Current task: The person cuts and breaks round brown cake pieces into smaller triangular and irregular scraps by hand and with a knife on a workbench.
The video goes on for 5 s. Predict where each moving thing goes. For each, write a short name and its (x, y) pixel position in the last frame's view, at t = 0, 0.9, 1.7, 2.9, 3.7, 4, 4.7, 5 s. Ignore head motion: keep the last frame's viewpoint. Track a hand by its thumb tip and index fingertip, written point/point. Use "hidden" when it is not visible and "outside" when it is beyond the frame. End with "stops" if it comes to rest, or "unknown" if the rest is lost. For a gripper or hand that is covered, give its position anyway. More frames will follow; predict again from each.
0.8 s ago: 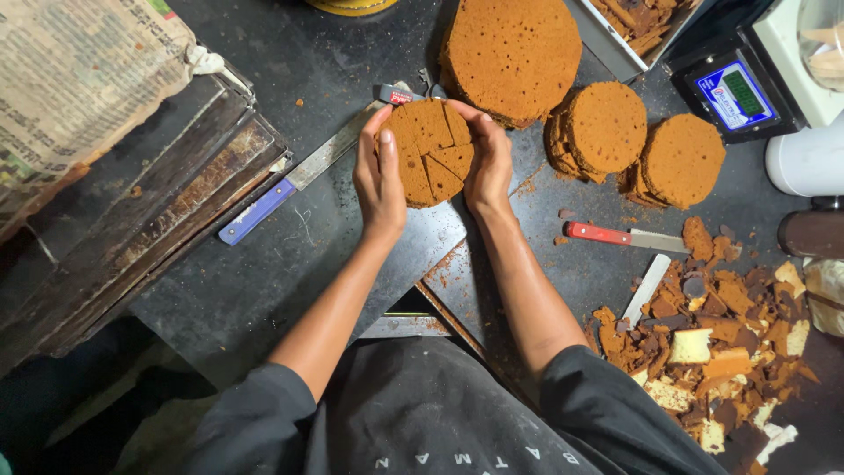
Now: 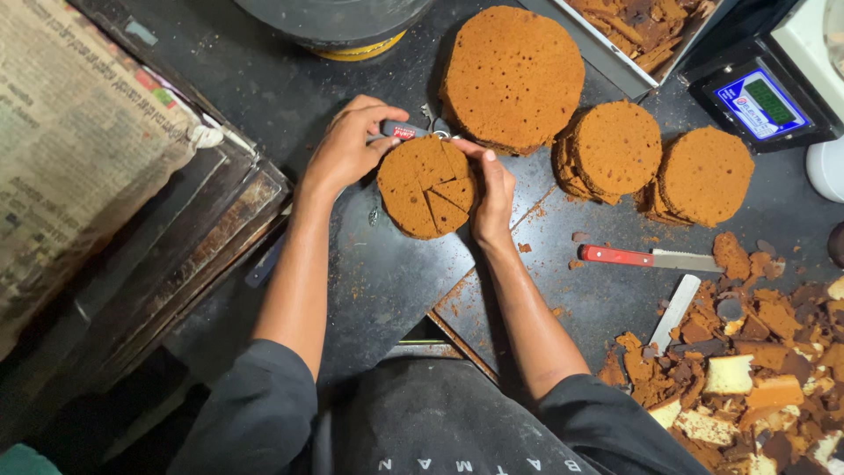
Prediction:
small stack of round brown cake layers with pieced top: (427, 186) (421, 185) (457, 159) (448, 143) (437, 170) stops
bunch of keys with grey and red fob: (419, 129) (330, 84) (292, 73) stops
left hand: (394, 140)/(403, 113) (315, 107)/(300, 94) (444, 171)/(403, 149) (396, 128)/(394, 101) (397, 77)/(414, 64) (380, 88)/(403, 71) (415, 221)/(382, 150) (385, 197)/(346, 141)
right hand: (492, 154)/(457, 144) (457, 166)/(448, 151) (516, 150)/(489, 139) (543, 143)/(529, 131) (528, 155)/(532, 141) (519, 160)/(518, 150) (457, 239)/(489, 210) (500, 350)/(526, 315)

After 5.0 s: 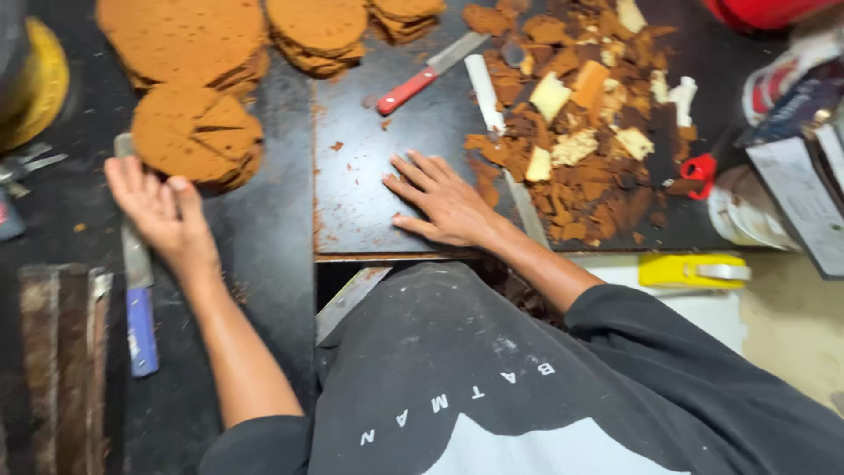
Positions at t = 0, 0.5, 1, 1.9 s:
pale yellow square cake chunk: (550, 96) (565, 86) (567, 156) (567, 156)
left hand: (184, 178)/(112, 167) (183, 173)/(121, 162) (199, 143)/(140, 127) unknown
right hand: (395, 212)/(386, 168) (515, 145)/(520, 126) (459, 119)/(468, 116) (406, 176)/(401, 173)

